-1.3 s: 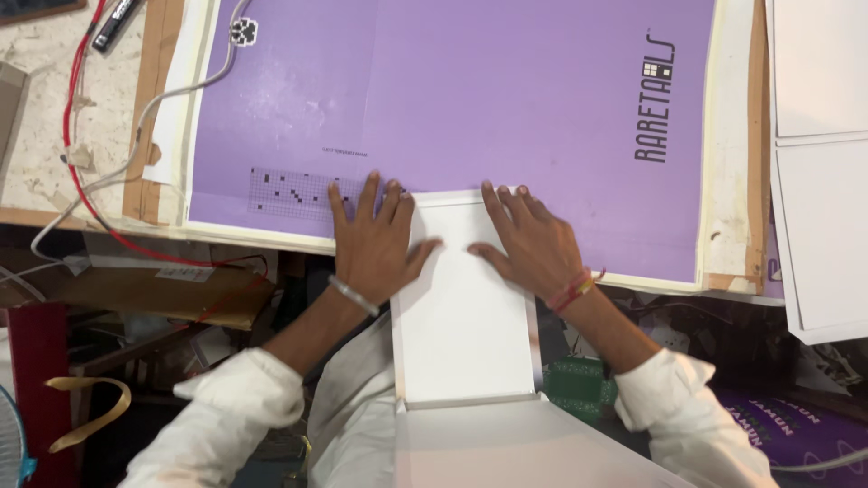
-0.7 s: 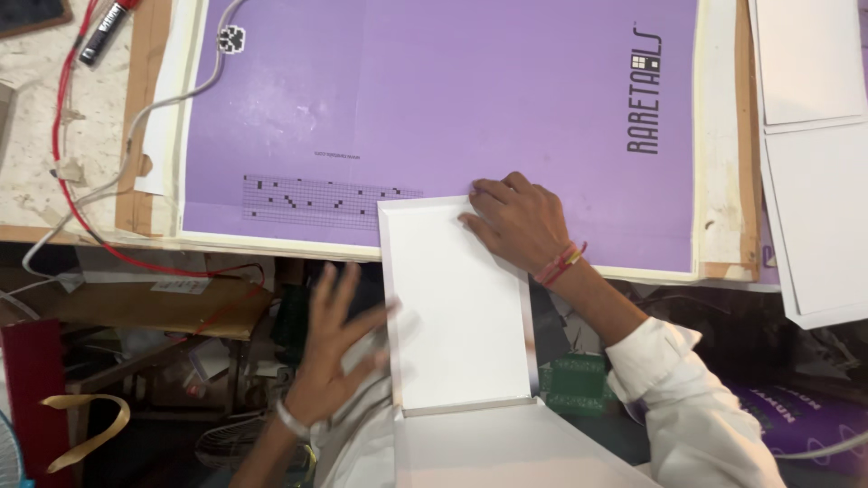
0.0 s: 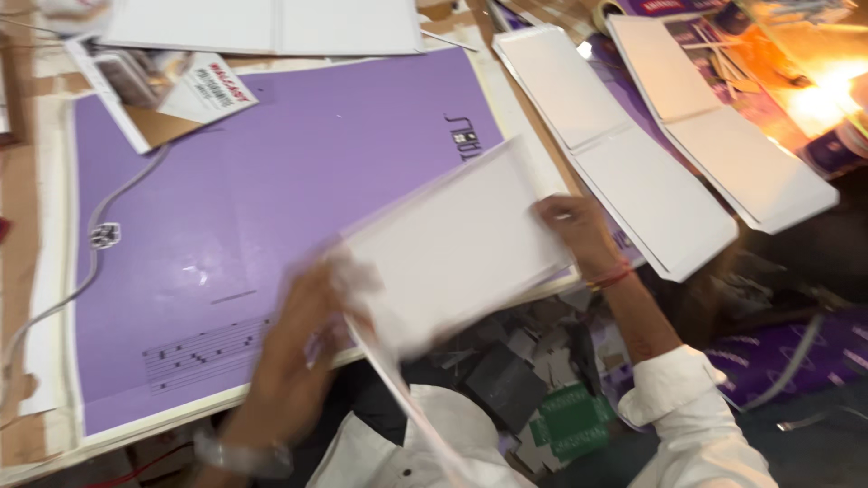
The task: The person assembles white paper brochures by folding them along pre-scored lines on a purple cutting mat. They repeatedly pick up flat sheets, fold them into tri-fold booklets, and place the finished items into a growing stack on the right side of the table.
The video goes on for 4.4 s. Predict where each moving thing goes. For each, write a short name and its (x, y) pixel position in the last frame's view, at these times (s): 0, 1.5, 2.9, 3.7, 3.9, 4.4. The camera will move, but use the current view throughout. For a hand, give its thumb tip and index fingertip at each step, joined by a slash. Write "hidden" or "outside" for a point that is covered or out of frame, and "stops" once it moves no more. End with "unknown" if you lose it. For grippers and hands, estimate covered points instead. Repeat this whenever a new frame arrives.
white folding brochure cover with WALCAST print: (400, 332) (353, 426) (347, 380) (353, 369) stops
left hand: (345, 328)/(349, 310) (245, 330)/(224, 309) (247, 322)/(230, 293) (238, 379)/(157, 293) (269, 339)/(251, 295) (269, 314)/(262, 288)
right hand: (532, 219)/(528, 220) (365, 288)/(369, 269) (359, 284)/(358, 258) (350, 283)/(358, 218) (355, 296)/(364, 255) (362, 281)/(356, 260)

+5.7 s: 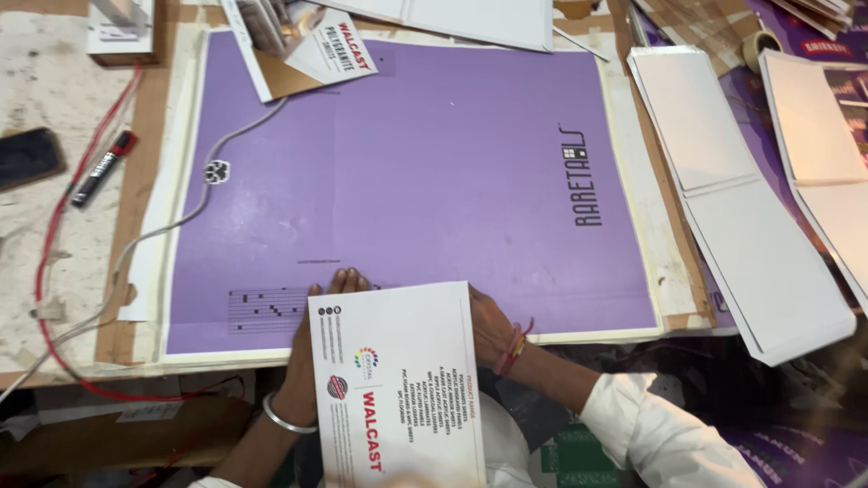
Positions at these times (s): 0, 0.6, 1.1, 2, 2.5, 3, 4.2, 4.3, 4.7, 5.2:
white folding brochure cover with WALCAST print: (397, 386) (380, 399) (421, 36) outside stops
white folding brochure cover with WALCAST print: (825, 183) (825, 183) (825, 183) outside outside (766, 80) (445, 250) (447, 239) (451, 251) (478, 246)
left hand: (378, 332)/(361, 280) (276, 434)/(319, 423) (537, 229)/(504, 155) (589, 319)/(594, 300) (583, 319)/(586, 310) (574, 161)/(523, 42) (361, 214)/(364, 154) (361, 208)/(364, 158) (359, 215)/(356, 176) (373, 214)/(362, 204)
right hand: (435, 327)/(426, 309) (459, 379)/(459, 366) (695, 331)/(707, 324) outside unknown

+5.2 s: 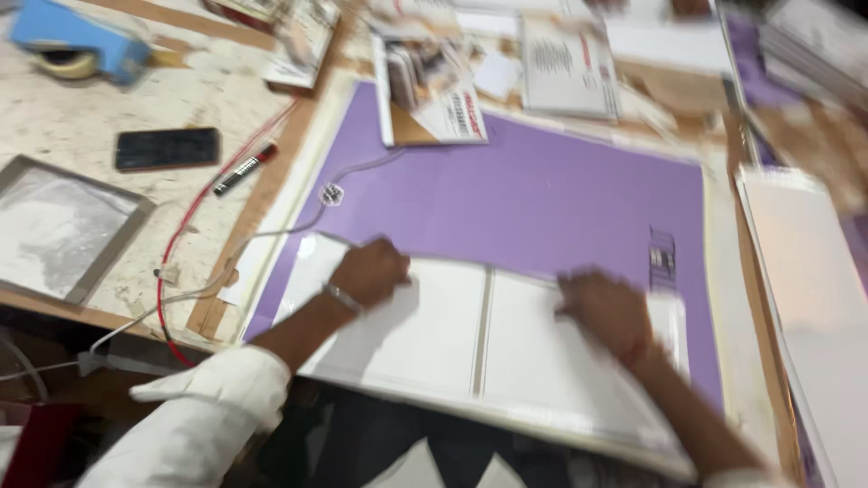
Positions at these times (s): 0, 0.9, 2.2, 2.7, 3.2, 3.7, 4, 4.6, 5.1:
white folding brochure cover with WALCAST print: (483, 332) (462, 331) (465, 342) (460, 334) (478, 351) (463, 342) (473, 349) (464, 337) (519, 199)
left hand: (397, 269)/(389, 258) (399, 311)/(396, 260) (531, 364)/(530, 319) (373, 297)/(320, 252) (573, 355)/(537, 282) (583, 345)/(550, 273) (404, 329)/(352, 283) (403, 400)/(397, 393) (523, 271)/(502, 229)
right hand: (546, 308)/(546, 268) (530, 341)/(536, 270) (537, 341)/(535, 275) (534, 343)/(538, 280) (578, 352)/(566, 267) (586, 344)/(602, 280) (587, 350)/(599, 279) (597, 331)/(609, 280) (589, 316)/(593, 316)

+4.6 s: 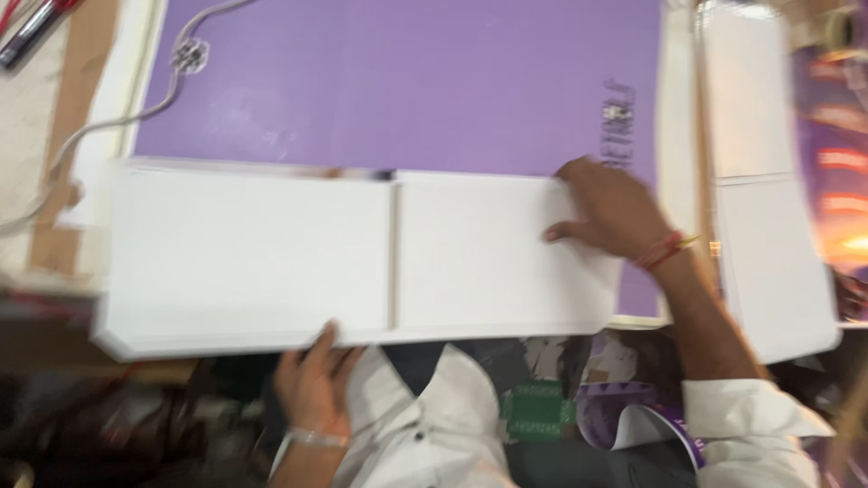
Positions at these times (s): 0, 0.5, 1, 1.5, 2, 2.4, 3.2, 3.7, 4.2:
white folding brochure cover with WALCAST print: (393, 255) (432, 78) (424, 232) (405, 224) (398, 222) (394, 219) (411, 222) (390, 235) (410, 244)
left hand: (330, 331)/(325, 321) (421, 222)/(381, 145) (384, 193)/(388, 156) (327, 209)/(323, 161) (342, 226)/(304, 164) (284, 238)/(228, 167) (456, 225)/(424, 133) (278, 223)/(203, 166) (438, 234)/(385, 157)
right hand: (542, 235)/(558, 174) (534, 227)/(538, 226) (406, 371)/(378, 367) (456, 167)/(454, 125) (448, 187)/(448, 139) (450, 208)/(447, 140) (466, 207)/(462, 136) (458, 203)/(461, 141) (518, 204)/(506, 139)

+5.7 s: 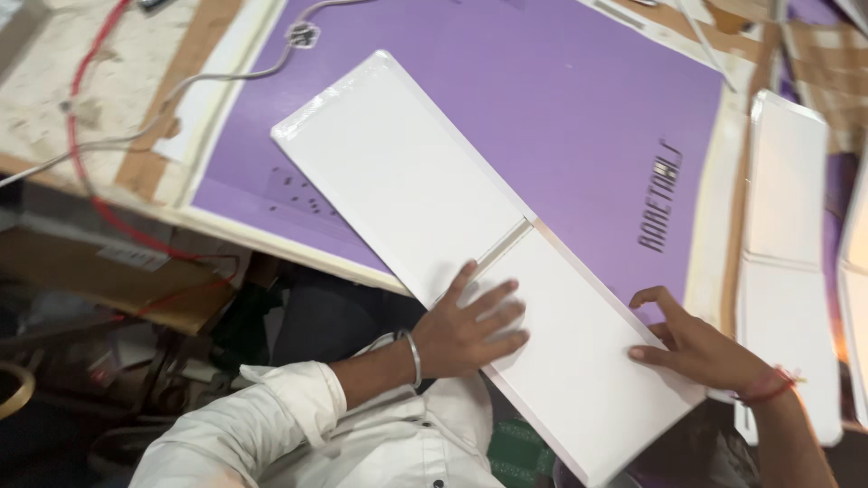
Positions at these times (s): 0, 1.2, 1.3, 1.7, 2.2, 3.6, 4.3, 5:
white folding brochure cover with WALCAST print: (491, 258) (476, 414) (478, 420) (467, 410) (474, 419) (449, 432) (472, 380) (461, 333)
left hand: (503, 341)/(525, 332) (430, 272)/(427, 255) (450, 243)/(447, 222) (454, 230)/(459, 191) (461, 232)/(461, 192) (464, 240)/(468, 201) (475, 277)/(459, 243) (489, 275)/(492, 241)
right hand: (635, 348)/(637, 318) (524, 300)/(525, 278) (522, 297)/(523, 277) (518, 296)/(522, 275) (577, 270)/(597, 247) (554, 268)/(560, 235) (534, 309)/(552, 266) (530, 314)/(542, 279)

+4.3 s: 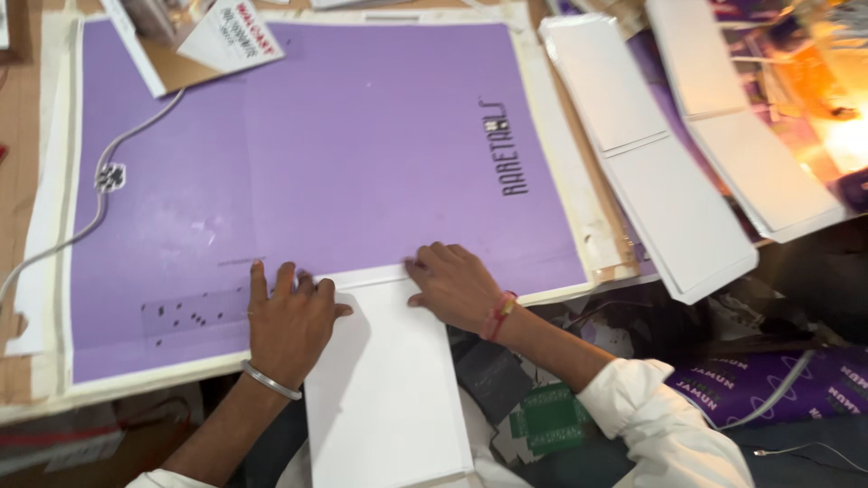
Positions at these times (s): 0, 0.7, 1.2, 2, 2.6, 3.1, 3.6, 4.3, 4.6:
white folding brochure cover with WALCAST print: (387, 400) (359, 363) (353, 373) (396, 230) (378, 284) (402, 428) (398, 441) (390, 383) (392, 350)
left hand: (349, 306)/(319, 284) (364, 297)/(353, 265) (288, 395)/(292, 365) (232, 185)/(222, 164) (353, 347)/(366, 320) (270, 316)/(262, 294) (290, 295)/(276, 261) (300, 292)/(288, 253) (311, 297)/(301, 260)
right hand: (411, 307)/(406, 262) (405, 314)/(402, 278) (392, 300)/(389, 279) (598, 233)/(589, 216) (515, 267)/(514, 281) (390, 278)/(392, 272) (408, 273)/(416, 228) (420, 271)/(428, 221) (423, 279)/(430, 227)

